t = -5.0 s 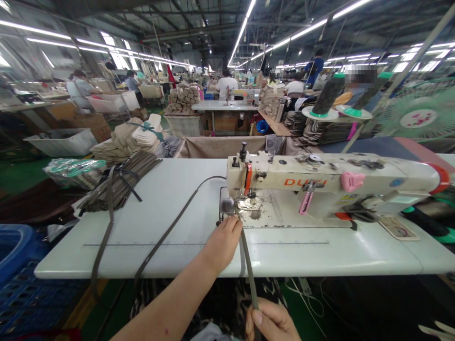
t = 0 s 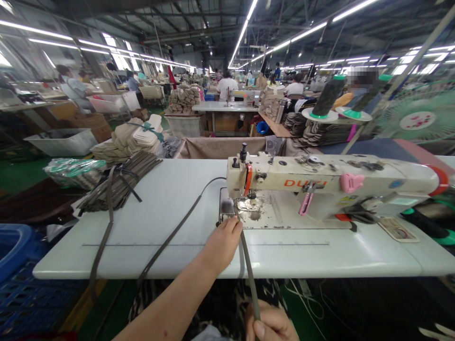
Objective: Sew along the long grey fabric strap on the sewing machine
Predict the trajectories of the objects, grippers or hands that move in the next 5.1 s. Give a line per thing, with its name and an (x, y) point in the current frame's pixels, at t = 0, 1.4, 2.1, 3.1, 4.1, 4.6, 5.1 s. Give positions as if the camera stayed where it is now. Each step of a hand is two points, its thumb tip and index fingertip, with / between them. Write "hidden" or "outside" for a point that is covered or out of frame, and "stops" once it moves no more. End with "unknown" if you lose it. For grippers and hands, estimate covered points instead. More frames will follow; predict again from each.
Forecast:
left hand: (234, 232)/(243, 225) (234, 233)/(243, 225) (235, 229)/(241, 218) (205, 228)/(211, 216) unknown

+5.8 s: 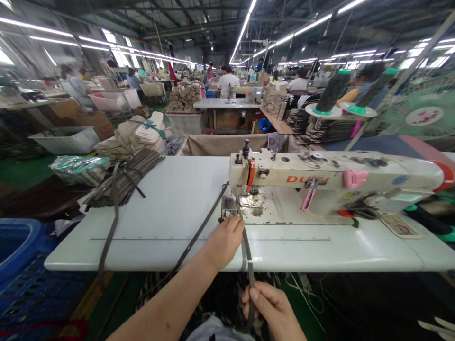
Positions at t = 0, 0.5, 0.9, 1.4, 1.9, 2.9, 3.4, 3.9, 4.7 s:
left hand: (240, 231)/(245, 226) (240, 231)/(244, 225) (239, 231)/(245, 225) (239, 228)/(246, 219) (240, 230)/(245, 225) (239, 231)/(245, 226) (239, 228)/(247, 220) (240, 230)/(246, 225) (199, 234)/(201, 218)
right hand: (249, 287)/(243, 303) (252, 302)/(247, 325) (254, 298)/(249, 323) (255, 302)/(250, 329) (253, 296)/(246, 306) (253, 298)/(248, 321) (254, 296)/(250, 323) (255, 301)/(249, 328) (257, 292)/(254, 314)

